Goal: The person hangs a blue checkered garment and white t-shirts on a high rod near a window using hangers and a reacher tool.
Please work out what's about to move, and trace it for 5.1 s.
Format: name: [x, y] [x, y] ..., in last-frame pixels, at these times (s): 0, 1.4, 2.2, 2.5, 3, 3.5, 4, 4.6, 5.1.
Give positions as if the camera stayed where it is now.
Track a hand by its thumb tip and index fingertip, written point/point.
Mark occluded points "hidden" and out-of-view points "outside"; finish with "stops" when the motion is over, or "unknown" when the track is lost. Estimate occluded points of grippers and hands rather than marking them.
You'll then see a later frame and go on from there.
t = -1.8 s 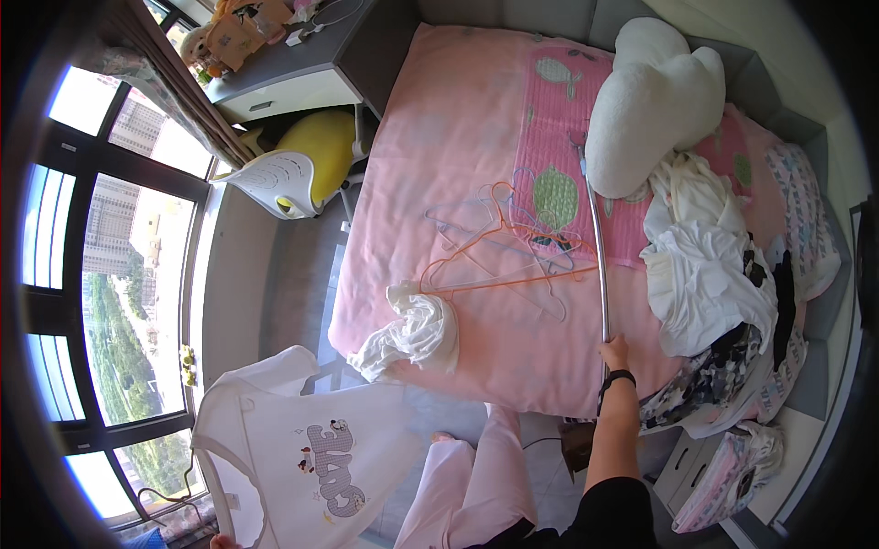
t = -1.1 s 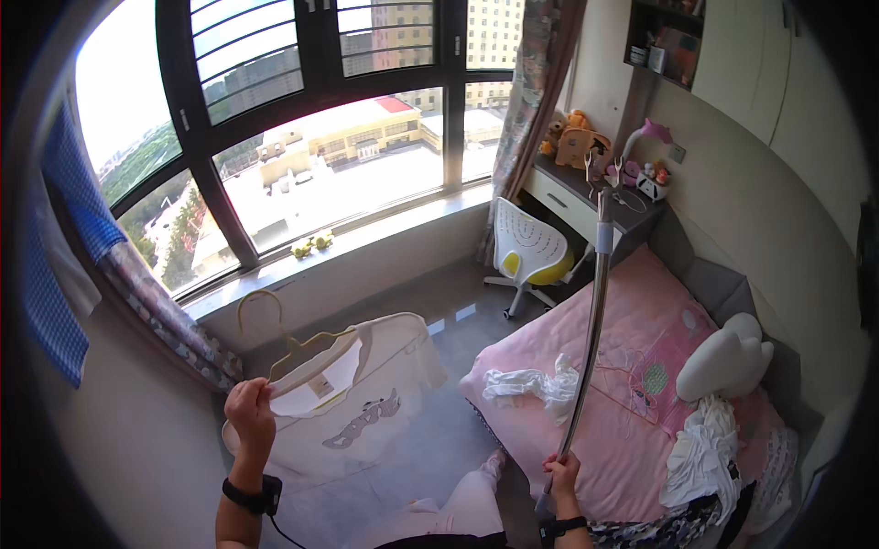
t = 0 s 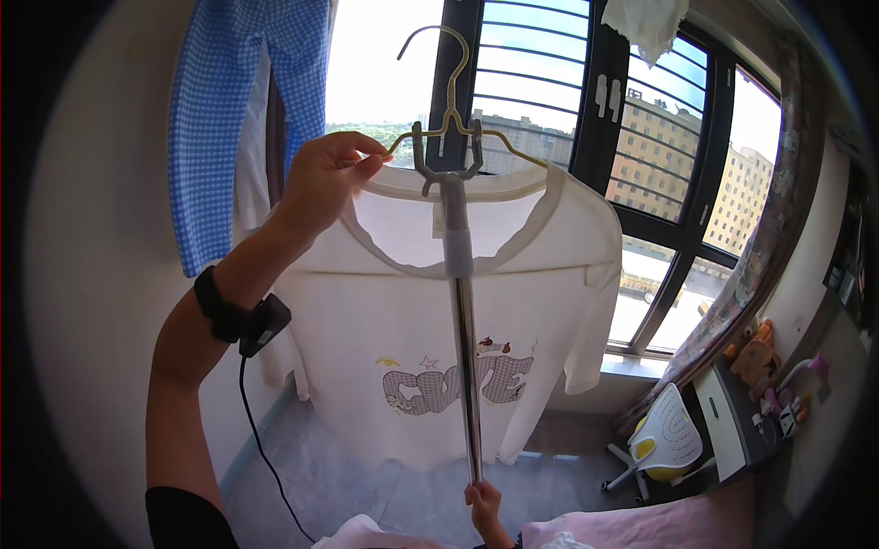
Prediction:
white t-shirt with CUTE print: [442, 350] [425, 128] [351, 27] [365, 16] [308, 68] stops
gold wire hanger: [452, 121] outside outside outside outside hidden hidden hidden hidden
metal reacher pole with forked tip: [466, 350] [372, 143] [331, 31] outside [325, 71] [465, 148] [541, 509] outside outside
left hand: [378, 161]/[383, 156] [358, 218]/[348, 209] [229, 465]/[215, 456] [238, 458]/[224, 450] [237, 425]/[226, 412] [271, 419]/[268, 402] [339, 485]/[341, 467] outside [548, 548]/[567, 538]
right hand: [471, 486]/[469, 491] [340, 365]/[345, 367] [311, 146]/[322, 154] [313, 113]/[324, 114] [321, 207]/[329, 213] [343, 357]/[353, 360] [514, 509]/[512, 518] outside outside

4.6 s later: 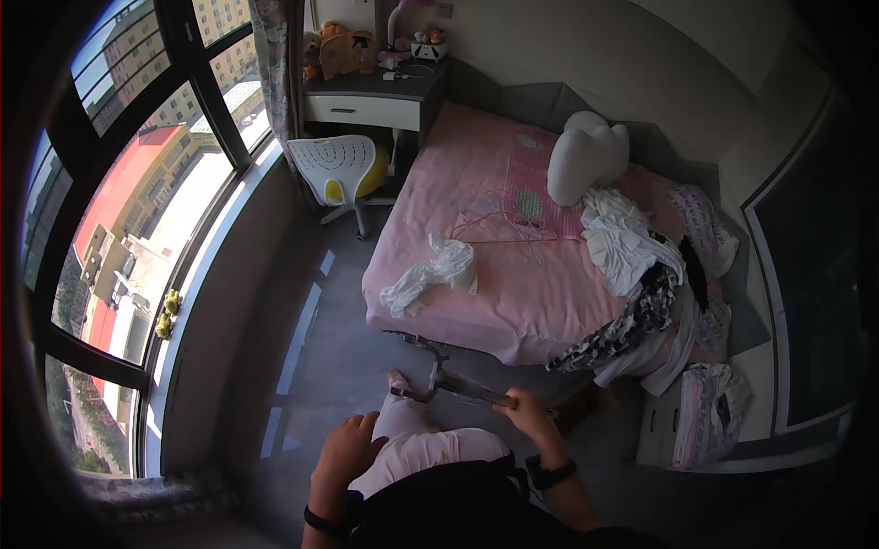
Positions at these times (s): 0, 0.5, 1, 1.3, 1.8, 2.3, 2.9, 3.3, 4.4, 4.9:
metal reacher pole with forked tip: [488, 395] [482, 323] [488, 272] [524, 230] [547, 217] stops
small plain white t-shirt: [435, 273] [435, 273] [435, 273] [435, 273] [435, 273] [435, 273] [434, 270] [441, 230] [401, 245] [401, 213]
left hand: [386, 441]/[375, 418] [368, 339]/[364, 316] [348, 312]/[343, 292] [383, 296]/[375, 280] [402, 282]/[387, 267] [432, 269]/[415, 263] [431, 267]/[415, 261] [425, 233]/[423, 238] [405, 251]/[381, 241] [345, 191]/[341, 193]
right hand: [497, 403]/[513, 405] [489, 360]/[508, 358] [501, 309]/[518, 300] [533, 267]/[544, 257] [553, 240]/[557, 235] [534, 228]/[537, 227] [447, 278]/[452, 278] [479, 259]/[478, 255] [429, 223]/[420, 222] [442, 177]/[436, 169]

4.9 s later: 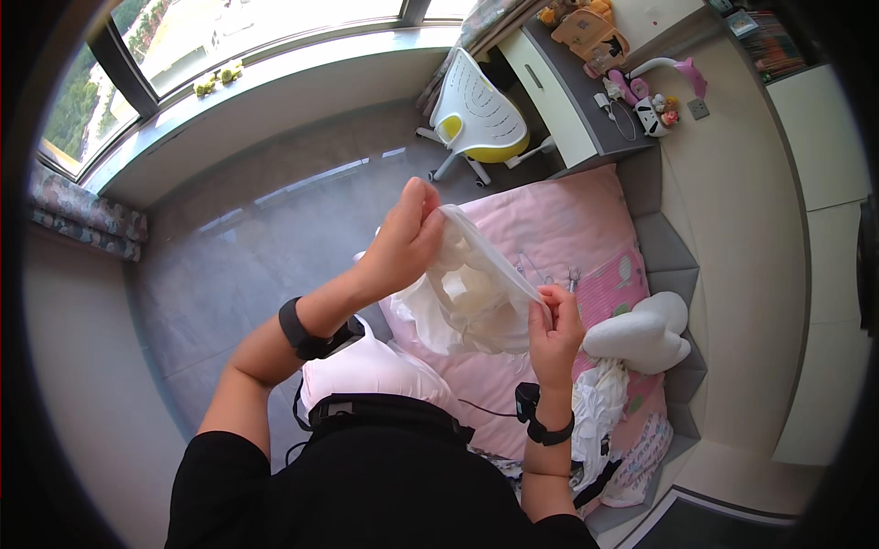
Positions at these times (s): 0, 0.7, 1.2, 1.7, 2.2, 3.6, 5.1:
small plain white t-shirt: [464, 291] [445, 261] [410, 273] [413, 268] [445, 272] [493, 341] [468, 307]
left hand: [439, 215]/[433, 210] [314, 186]/[326, 155] [308, 194]/[301, 183] [433, 270]/[426, 230] [389, 272]/[378, 256] [348, 182]/[341, 162] [430, 301]/[429, 291]
right hand: [535, 304]/[541, 293] [592, 273]/[593, 249] [533, 299]/[525, 286] [453, 261]/[444, 236] [494, 238]/[506, 235] [555, 406]/[574, 399] [528, 299]/[525, 300]

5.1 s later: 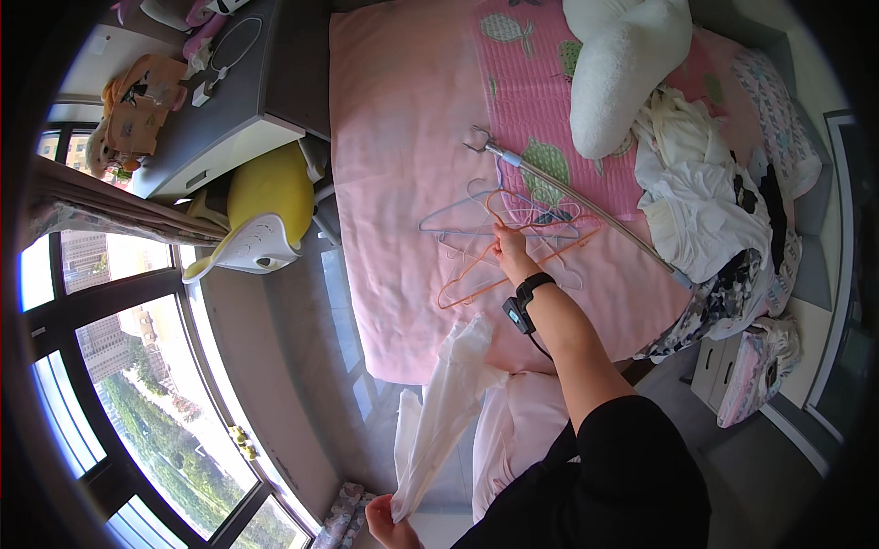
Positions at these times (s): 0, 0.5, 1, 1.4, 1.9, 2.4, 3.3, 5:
small plain white t-shirt: [442, 405] [445, 426] [465, 469] [480, 489] [498, 493] [472, 517] outside outside
orange hanger: [508, 257] [582, 308] [595, 469] outside outside [516, 548] outside [505, 534]
left hand: [399, 504]/[391, 499] [386, 498]/[386, 493] [395, 495]/[398, 489] [409, 499]/[408, 483] [413, 514]/[417, 496] [390, 536]/[393, 528] outside [423, 534]/[418, 533]
right hand: [493, 223]/[494, 225] [601, 281]/[587, 286] [654, 439]/[619, 452] [543, 539]/[534, 527] [569, 506]/[556, 501] [569, 492]/[564, 491] [556, 521]/[559, 508] [553, 518]/[569, 511]

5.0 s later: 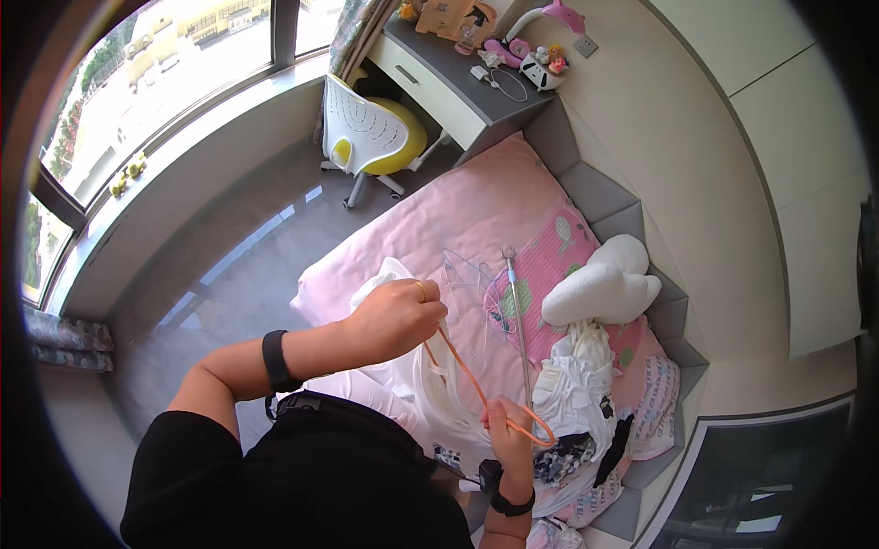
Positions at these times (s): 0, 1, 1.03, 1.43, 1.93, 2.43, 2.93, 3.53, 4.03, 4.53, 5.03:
small plain white t-shirt: [426, 377] [415, 358] [414, 356] [467, 372] [457, 352] [493, 345] [456, 303] [444, 300] [448, 303] [442, 305] [443, 333]
orange hanger: [470, 382] [497, 400] [495, 398] [512, 372] [472, 295] [486, 262] [449, 222] [416, 180] [426, 186] [413, 195] [404, 202]
left hand: [431, 321]/[433, 315] [398, 245]/[404, 233] [402, 242]/[410, 225] [439, 315]/[449, 302] [378, 210]/[369, 206] [367, 179]/[354, 176] [354, 145]/[353, 139] [318, 126]/[311, 125] [321, 127]/[316, 127] [312, 134]/[304, 131] [296, 150]/[288, 141]
right hand: [491, 406]/[490, 422] [523, 409]/[526, 426] [521, 408]/[524, 425] [533, 380]/[534, 391] [550, 399]/[554, 390] [582, 395]/[601, 388] [622, 372]/[631, 370] [526, 325]/[560, 335] [536, 346]/[547, 355] [530, 334]/[569, 342] [546, 343]/[561, 351]

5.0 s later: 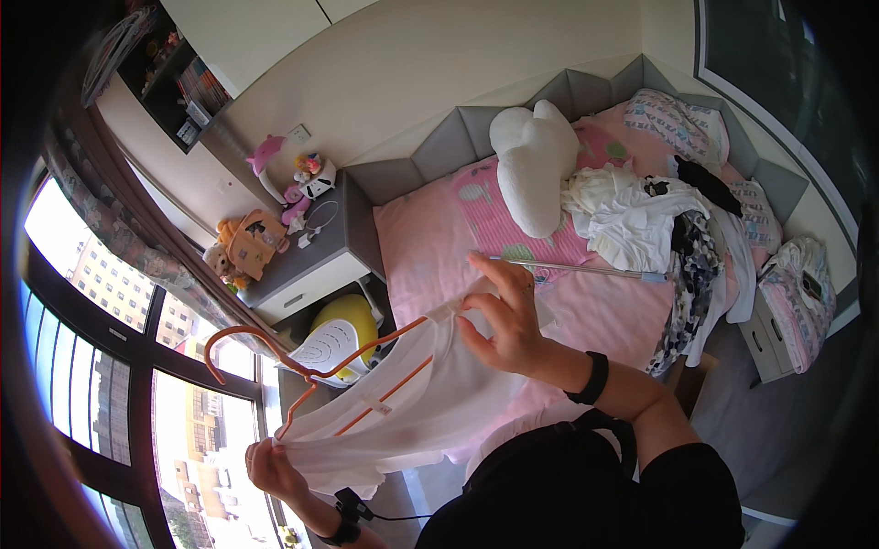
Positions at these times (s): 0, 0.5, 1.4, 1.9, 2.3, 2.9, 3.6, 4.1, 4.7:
small plain white t-shirt: [419, 405] [421, 404] [423, 385] [425, 385] [427, 382] [418, 390] [422, 368] [412, 381] [432, 445]
orange hanger: [336, 384] [336, 384] [332, 368] [328, 370] [330, 367] [339, 362] [388, 274] [415, 276] [388, 428]
left hand: [273, 442]/[272, 441] [272, 446]/[271, 443] [273, 431]/[276, 430] [270, 431]/[273, 425] [270, 428]/[272, 424] [273, 425]/[275, 424] [305, 368]/[304, 364] [301, 391]/[293, 385] [342, 450]/[336, 443]
right hand: [468, 318]/[474, 310] [466, 309]/[472, 304] [492, 303]/[494, 300] [490, 300]/[487, 294] [490, 300]/[490, 298] [490, 326]/[484, 298] [497, 226]/[501, 214] [547, 202]/[548, 193] [502, 383]/[508, 377]

